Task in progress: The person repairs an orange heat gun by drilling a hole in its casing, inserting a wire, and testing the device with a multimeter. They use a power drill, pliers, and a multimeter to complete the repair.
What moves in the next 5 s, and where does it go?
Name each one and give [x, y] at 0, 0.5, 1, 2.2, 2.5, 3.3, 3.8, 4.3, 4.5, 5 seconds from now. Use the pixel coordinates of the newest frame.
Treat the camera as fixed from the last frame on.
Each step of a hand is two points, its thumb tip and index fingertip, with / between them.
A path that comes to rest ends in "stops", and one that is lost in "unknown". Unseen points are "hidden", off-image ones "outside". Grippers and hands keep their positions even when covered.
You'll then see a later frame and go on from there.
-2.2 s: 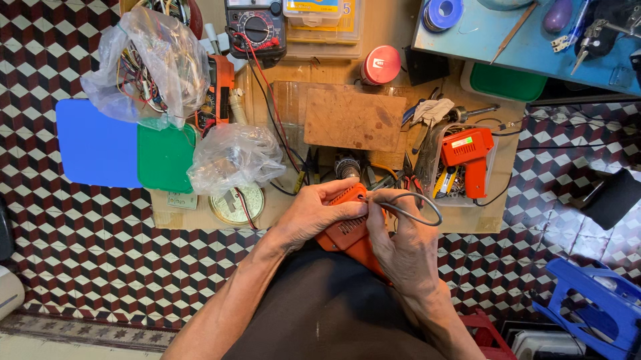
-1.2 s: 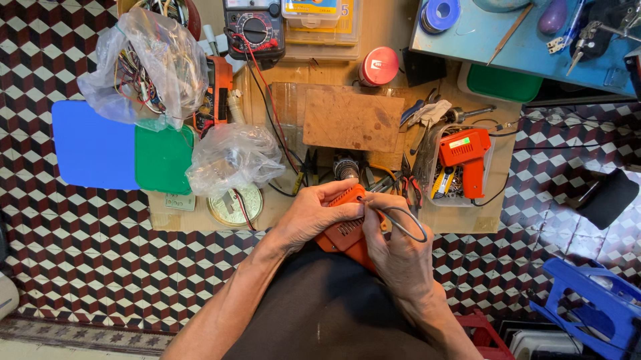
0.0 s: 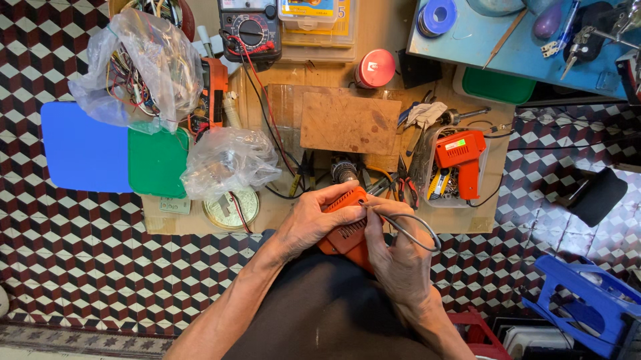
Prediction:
orange heat gun with black cord: [347, 230] [346, 229] [355, 227] [352, 222] [351, 222] [352, 223] [352, 225] [355, 222] stops
metal rod tool with loop handle: [409, 229] [412, 229] [414, 171] [437, 132] stops
left hand: [360, 213]/[355, 183] [358, 211]/[355, 184] [359, 208]/[351, 181] [358, 202]/[351, 178] [356, 203]/[349, 179] [357, 205]/[349, 180] [357, 204]/[350, 182] [361, 201]/[353, 180] stops
right hand: [370, 215]/[375, 203] [370, 213]/[378, 201] [419, 162]/[419, 158] [341, 196]/[351, 181] [342, 197]/[343, 183] [341, 196]/[341, 189] [340, 197]/[342, 189] [342, 193]/[340, 185] [343, 191]/[338, 186] [342, 193]/[343, 181]

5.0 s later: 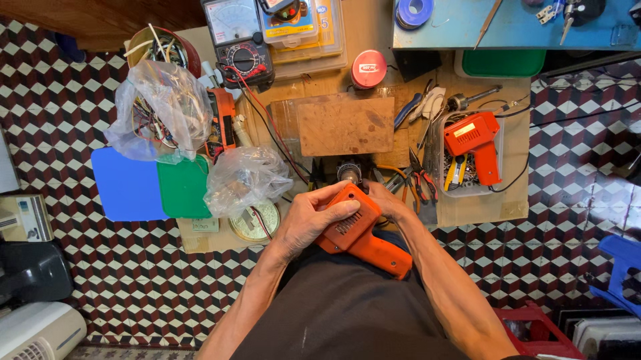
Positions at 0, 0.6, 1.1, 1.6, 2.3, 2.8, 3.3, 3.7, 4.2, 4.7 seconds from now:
orange heat gun with black cord: [353, 225] [356, 227] [361, 236] [345, 273] [373, 264] [389, 221] [382, 215] [411, 230] [402, 238] [406, 228]
yellow and black cordless drill: [350, 173] [350, 172] [353, 173] [371, 192] [521, 247] [528, 228] [506, 193] [525, 214] stops
left hand: [351, 207]/[348, 184] [354, 209]/[351, 182] [360, 222]/[358, 189] [358, 306]/[347, 241] [363, 279]/[355, 222] [376, 187]/[398, 181] [360, 180]/[422, 183] [408, 231]/[408, 171] [416, 275]/[403, 195] [438, 230]/[426, 192]
right hand: [350, 198]/[353, 186] [351, 199]/[351, 187] [350, 202]/[340, 200] [357, 221]/[360, 201] [492, 243]/[493, 239] [502, 220]/[506, 224] [479, 199]/[490, 201] [462, 233]/[439, 208] [440, 261]/[437, 232] [424, 254]/[416, 222]

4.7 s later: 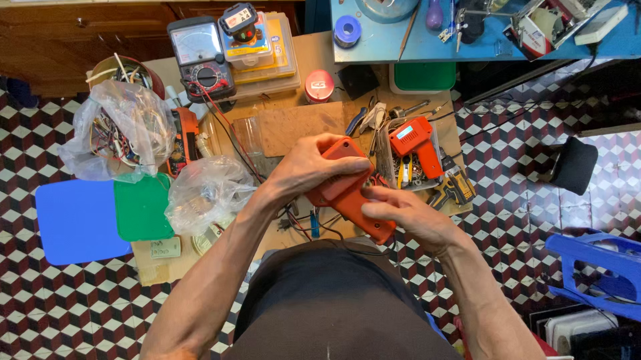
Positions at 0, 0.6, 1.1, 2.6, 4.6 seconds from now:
orange heat gun with black cord: [347, 187] [395, 173] [388, 176] [601, 193] hidden
left hand: [364, 167]/[357, 155] [256, 165]/[268, 159] [320, 167]/[326, 148] [324, 222]/[322, 221] [350, 180]/[347, 172]
right hand: [365, 209]/[358, 191] [370, 194]/[360, 182] [355, 197]/[356, 181] [598, 190]/[620, 168] unknown

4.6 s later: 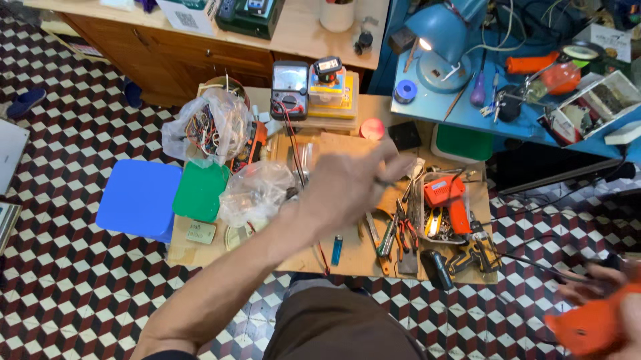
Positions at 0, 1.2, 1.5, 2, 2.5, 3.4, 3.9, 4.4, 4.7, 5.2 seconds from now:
orange heat gun with black cord: hidden [497, 239] [457, 206] [355, 143] [355, 150] [334, 129] stops
red and black multimeter probes: [320, 256] [320, 256] [320, 256] [320, 256] [320, 256] [320, 256] [301, 238] [307, 188] [312, 176] [303, 198]
left hand: [388, 167]/[387, 162] [254, 200]/[246, 202] [240, 195]/[239, 194] [249, 234]/[251, 229] [319, 190]/[319, 188] [218, 352]/outside [260, 267]/[248, 279] [303, 261]/[304, 247] [309, 247]/[312, 234] [310, 223]/[321, 221]

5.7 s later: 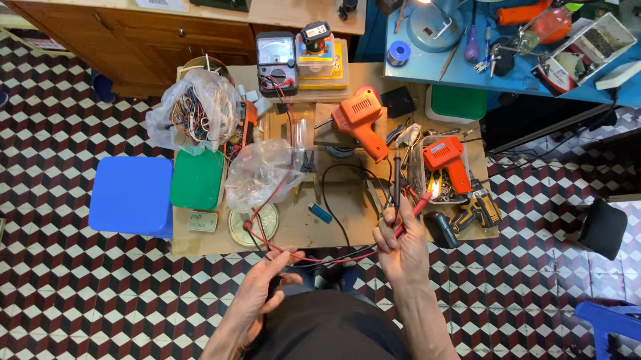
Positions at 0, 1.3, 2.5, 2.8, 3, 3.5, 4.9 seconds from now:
red and black multimeter probes: [405, 208] [343, 190] [323, 161] [316, 159] [314, 160] [305, 159] [307, 163]
left hand: [284, 260]/[296, 260] [284, 164]/[302, 157] [298, 150]/[302, 145] [297, 149]/[301, 144] [295, 146]/[300, 143] [296, 146]/[297, 141] [290, 146]/[296, 145]
right hand: [408, 203]/[399, 209] [331, 194]/[326, 186] [317, 156]/[316, 143] [310, 157]/[311, 142] [308, 157]/[309, 142] [303, 157]/[305, 141] [303, 163]/[303, 150]

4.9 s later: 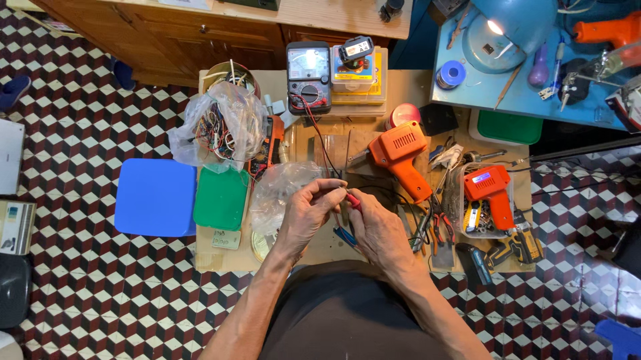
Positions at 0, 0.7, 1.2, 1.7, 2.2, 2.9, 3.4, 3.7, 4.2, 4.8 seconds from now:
orange heat gun with black cord: [399, 149] [404, 147] [403, 150] [404, 150] [412, 145] [410, 147] stops
red and black multimeter probes: [352, 200] [365, 216] [374, 215] [377, 214] [384, 204] [382, 202] [380, 211] [379, 212] [376, 214] [371, 216]
left hand: [339, 194]/[344, 187] [339, 193]/[343, 189] [353, 192]/[355, 189] [355, 190]/[356, 188] [360, 182]/[360, 182] [357, 182]/[357, 181] [355, 189]/[356, 187] [354, 190]/[356, 188] [352, 192]/[353, 190] [347, 192]/[349, 191]
right hand: [351, 209]/[351, 192] [397, 180]/[421, 164] [399, 183]/[420, 166] [400, 184]/[420, 167] [403, 181]/[424, 164] [396, 181]/[421, 163] [395, 182]/[421, 165] stops

